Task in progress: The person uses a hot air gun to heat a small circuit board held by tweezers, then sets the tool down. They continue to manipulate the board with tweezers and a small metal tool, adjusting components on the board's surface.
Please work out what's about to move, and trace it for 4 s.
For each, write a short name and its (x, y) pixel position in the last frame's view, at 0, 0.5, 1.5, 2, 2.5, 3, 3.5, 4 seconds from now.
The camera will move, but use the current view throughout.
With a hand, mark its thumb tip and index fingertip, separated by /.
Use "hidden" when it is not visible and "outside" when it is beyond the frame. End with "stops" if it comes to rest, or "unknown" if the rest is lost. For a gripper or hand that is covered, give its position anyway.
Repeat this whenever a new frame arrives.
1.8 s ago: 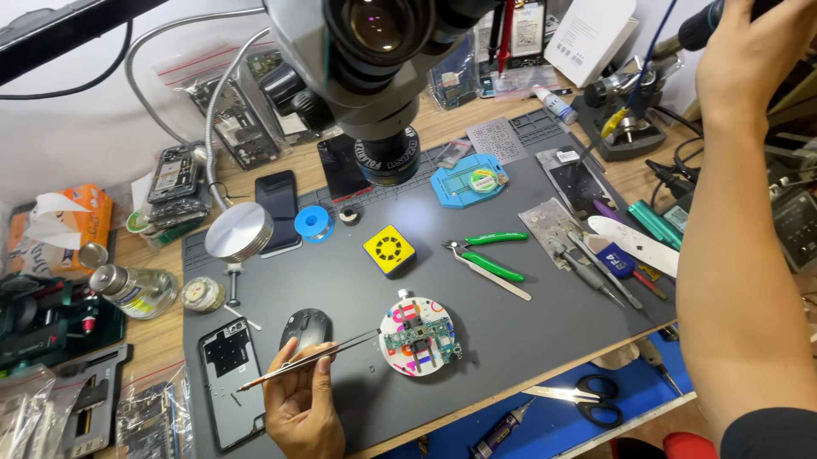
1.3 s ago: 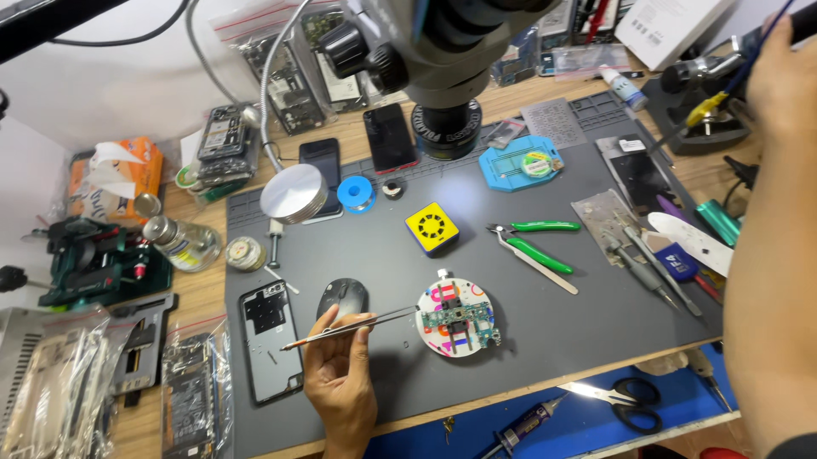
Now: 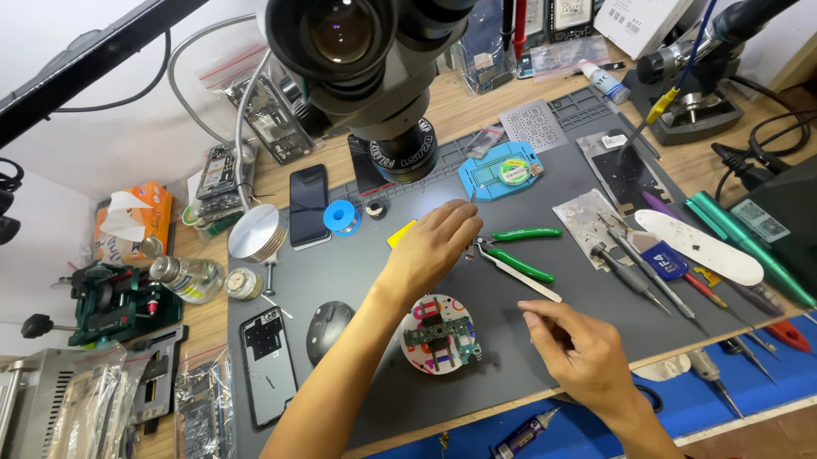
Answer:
metal tweezers: (474, 207) (483, 206) (353, 309) (316, 354) (308, 370) (310, 370) (314, 367) (317, 367)
left hand: (466, 227)/(474, 227) (477, 233)/(479, 246) (374, 313)/(359, 302) (328, 357)/(316, 346) (322, 371)/(306, 364) (325, 371)/(308, 364) (330, 369)/(312, 361) (332, 369)/(316, 360)
right hand: (532, 321)/(522, 308) (530, 323)/(520, 309) (519, 329)/(513, 305) (439, 387)/(436, 295) (437, 373)/(446, 314) (437, 369)/(452, 319) (434, 369)/(447, 313) (430, 377)/(441, 305)

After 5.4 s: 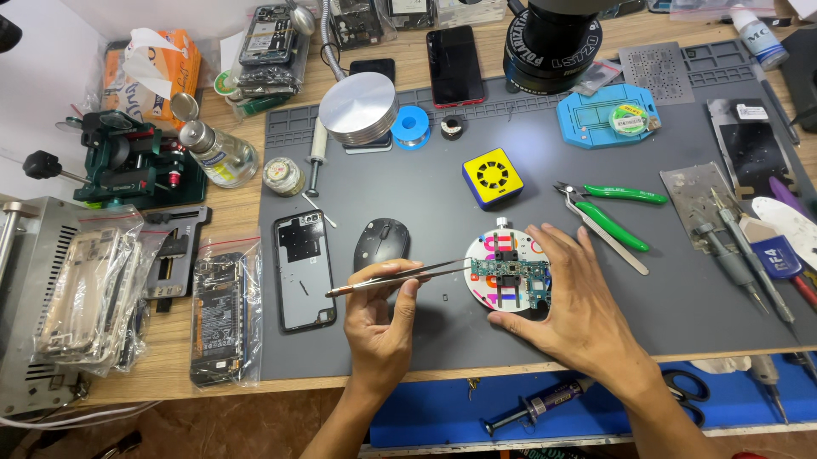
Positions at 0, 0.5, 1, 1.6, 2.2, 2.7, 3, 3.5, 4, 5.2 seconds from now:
round white board holder with colorful print: (506, 270) (505, 271) (506, 272) (509, 269) (503, 265) (497, 257) (497, 257) (497, 257) (497, 257) (488, 253)
small green circuit board: (512, 269) (512, 270) (513, 271) (515, 268) (509, 266) (503, 255) (503, 255) (503, 255) (503, 255) (493, 253)
right hand: (494, 323)/(531, 232) (495, 327)/(531, 233) (503, 334)/(532, 234) (504, 325)/(539, 231) (497, 314)/(540, 231) (519, 311)/(539, 245) (539, 312)/(539, 284) (540, 310)/(540, 279) (531, 316)/(526, 280) (481, 300)/(510, 226)

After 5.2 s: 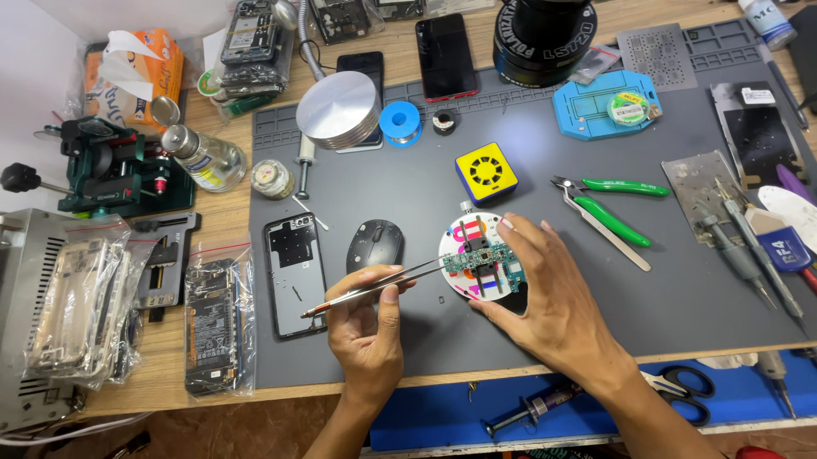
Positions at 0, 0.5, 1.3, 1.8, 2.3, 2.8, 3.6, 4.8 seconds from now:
metal tweezers: (373, 288) (351, 290) (353, 285) (358, 285) (363, 284) (364, 283) (370, 282) (380, 280)
round white board holder with colorful print: (481, 256) (452, 239) (459, 220) (460, 222) (461, 221) (463, 251) (462, 262) (459, 263)
small green circuit board: (486, 256) (456, 237) (462, 223) (463, 226) (464, 224) (470, 249) (468, 259) (465, 263)
yellow and blue square fan: (486, 172) (486, 172) (493, 151) stops
left hand: (388, 292)/(374, 277) (368, 292)/(353, 280) (366, 290)/(352, 277) (374, 290)/(359, 279) (377, 288)/(365, 278) (378, 287)/(366, 276) (395, 285)/(376, 270) (404, 287)/(383, 274)
right hand: (476, 304)/(502, 229) (463, 286)/(462, 203) (475, 266)/(471, 216) (476, 266)/(472, 218) (475, 266)/(477, 214) (466, 295)/(479, 217) (462, 310)/(464, 214) (499, 306)/(490, 248)

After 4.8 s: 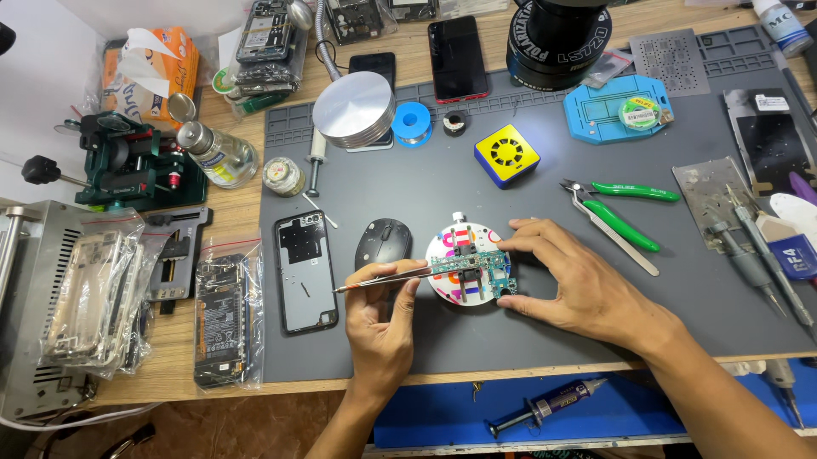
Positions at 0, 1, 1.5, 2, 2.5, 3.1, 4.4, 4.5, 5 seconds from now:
round white board holder with colorful print: (467, 263) (467, 263) (473, 257) (470, 260) (477, 255) (480, 256) (485, 230) (485, 230) (483, 240)
small green circuit board: (474, 263) (473, 261) (480, 258) (467, 257) (479, 258) (479, 259) (479, 238) (479, 237) (478, 246)
left hand: (413, 285)/(393, 272) (405, 284)/(388, 274) (399, 284)/(382, 272) (393, 284)/(376, 271) (392, 283)/(373, 271) (393, 283)/(376, 271) (404, 288)/(386, 275) stops
right hand: (507, 307)/(499, 249) (480, 307)/(477, 219) (470, 310)/(488, 209) (467, 304)/(445, 211) (513, 293)/(459, 206) (495, 303)/(470, 203) (492, 287)/(503, 184) (494, 287)/(502, 184) (494, 298)/(492, 195)

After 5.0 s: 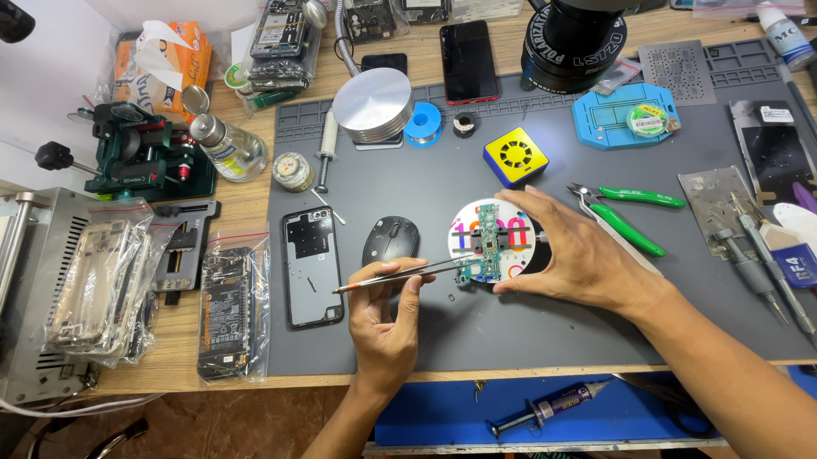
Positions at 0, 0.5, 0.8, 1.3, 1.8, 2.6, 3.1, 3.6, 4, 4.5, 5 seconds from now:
metal tweezers: (400, 275) (398, 275) (387, 276) (389, 271) (392, 267) (385, 273) (384, 270) (481, 320) (621, 285) (611, 290) (609, 291)
small green circuit board: (486, 246) (485, 250) (486, 250) (486, 250) (486, 250) (490, 249) (491, 249) (490, 244) (490, 244) (495, 245) (462, 217)
left hand: (414, 284)/(397, 271) (411, 283)/(393, 270) (397, 282)/(383, 269) (398, 280)/(385, 265) (397, 278)/(384, 260) (393, 280)/(379, 266) (394, 277)/(381, 261) (486, 314)/(491, 301) (490, 296)/(474, 254) (468, 290)/(468, 272) (426, 245)/(425, 228)
right hand: (501, 298)/(503, 195) (506, 297)/(503, 204) (538, 252)/(540, 242) (540, 243)/(536, 238) (561, 232)/(546, 217) (544, 251)/(538, 230) (541, 245)/(546, 241) (560, 291)/(570, 268) (580, 273)/(578, 255) (573, 279)/(571, 255) (573, 279)/(568, 257)

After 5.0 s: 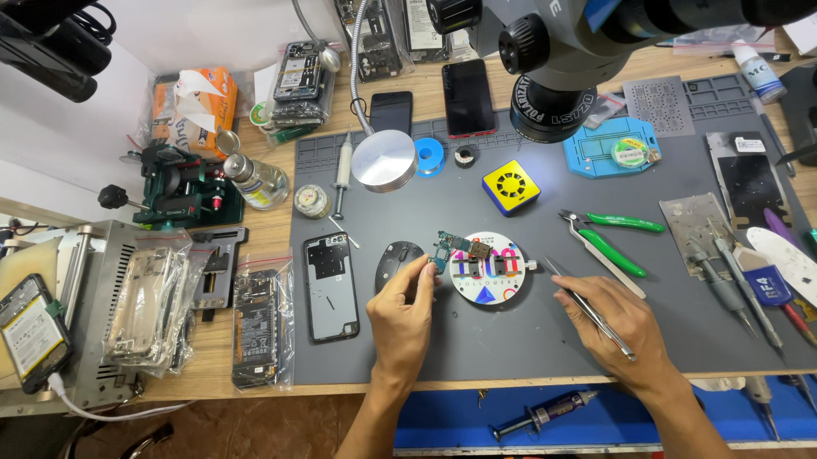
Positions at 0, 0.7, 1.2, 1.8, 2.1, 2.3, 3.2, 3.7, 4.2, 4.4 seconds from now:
metal tweezers: (591, 311) (591, 309) (591, 310) (591, 307) (592, 306) (593, 308) (559, 282) stops
small green circuit board: (461, 247) (456, 242) (456, 241) (486, 289) stops
left hand: (430, 271)/(429, 256) (423, 254)/(422, 238) (421, 254)/(428, 240) (459, 320)/(460, 314) (459, 326)/(467, 308) (468, 322)/(463, 304) stops
right hand: (560, 300)/(555, 281) (559, 300)/(555, 280) (559, 298)/(554, 279) (560, 299)/(556, 279) (559, 299)/(555, 278) (564, 302)/(557, 279) (563, 275)/(533, 252) (566, 279)/(534, 259) (564, 279)/(532, 255) (561, 274)/(532, 255)

